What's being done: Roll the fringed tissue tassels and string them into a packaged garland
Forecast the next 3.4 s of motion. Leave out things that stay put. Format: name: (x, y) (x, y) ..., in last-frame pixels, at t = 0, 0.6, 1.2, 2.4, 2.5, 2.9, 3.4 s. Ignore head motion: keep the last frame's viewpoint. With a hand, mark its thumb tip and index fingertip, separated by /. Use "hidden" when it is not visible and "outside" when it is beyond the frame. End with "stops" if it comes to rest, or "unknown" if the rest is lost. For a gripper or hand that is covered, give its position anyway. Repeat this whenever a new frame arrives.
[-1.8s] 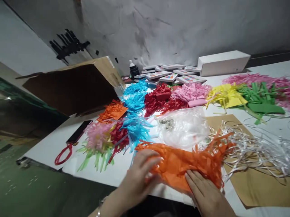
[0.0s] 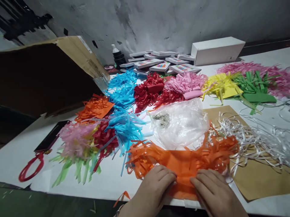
orange fringed tissue tassel: (182, 166) (180, 160) (179, 157) (181, 160) (181, 160) (182, 159) (181, 165)
left hand: (169, 183)/(179, 184) (169, 155)/(168, 162) (176, 169)/(177, 168) (167, 158)/(167, 163) (167, 157)/(167, 163) (174, 163)/(176, 160) (169, 168)/(171, 172)
right hand: (205, 188)/(193, 182) (196, 163)/(191, 155) (187, 170)/(181, 165) (194, 159)/(194, 164) (196, 158)/(194, 160) (190, 168)/(184, 165) unknown

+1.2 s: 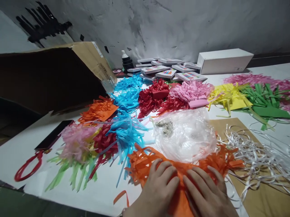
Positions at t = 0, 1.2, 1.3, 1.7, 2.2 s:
orange fringed tissue tassel: (182, 172) (184, 176) (184, 176) (186, 175) (184, 181)
left hand: (178, 186)/(179, 185) (168, 171)/(169, 177) (169, 170)/(168, 177) (176, 178)/(178, 175) (171, 185)/(173, 189)
right hand: (191, 190)/(185, 182) (199, 175)/(198, 182) (201, 175)/(198, 177) (194, 187)/(187, 182) unknown

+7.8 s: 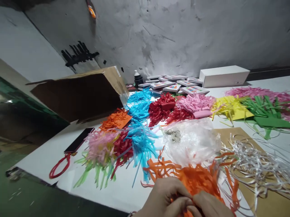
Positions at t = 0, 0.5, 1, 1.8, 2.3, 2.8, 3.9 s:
orange fringed tissue tassel: (188, 190) (148, 153) (121, 139) stops
orange fringed tissue tassel: (206, 180) (201, 183) (198, 186) (191, 185) (199, 193) (195, 190) (194, 191)
left hand: (188, 198)/(191, 205) (116, 143)/(116, 144) (187, 206)/(192, 200) (189, 207)/(194, 211) (187, 200)/(192, 205) (180, 186)/(182, 194) (186, 195)/(190, 200)

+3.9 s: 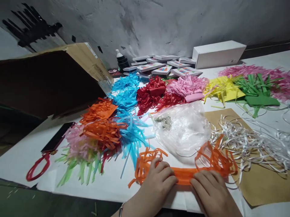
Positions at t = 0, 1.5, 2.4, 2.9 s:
orange fringed tissue tassel: (184, 175) (181, 175) (175, 175) (182, 178)
left hand: (175, 180)/(179, 184) (166, 171)/(167, 175) (170, 172)/(172, 178) (172, 173)/(172, 179)
right hand: (198, 187)/(189, 184) (196, 171)/(196, 174) (179, 175)/(176, 181) (205, 187)/(195, 183)

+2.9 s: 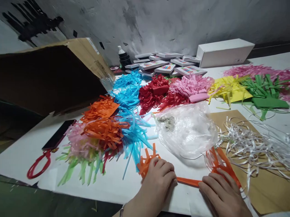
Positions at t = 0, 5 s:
orange fringed tissue tassel: (187, 181) (174, 216)
left hand: (176, 176)/(177, 182) outside/(179, 214)

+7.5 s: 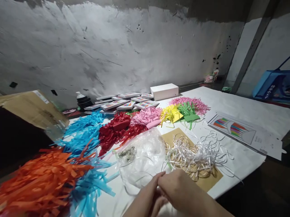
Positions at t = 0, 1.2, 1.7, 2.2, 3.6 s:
tangled bundle of white ribbons: (195, 154) (195, 154) (201, 154) (202, 146) (201, 147)
white ribbon strand: (152, 180) hidden hidden (147, 199) (136, 169)
right hand: (160, 187)/(167, 191) (181, 164)/(185, 175) (180, 149)/(183, 150) (191, 134)/(194, 137) (202, 129)/(203, 131)

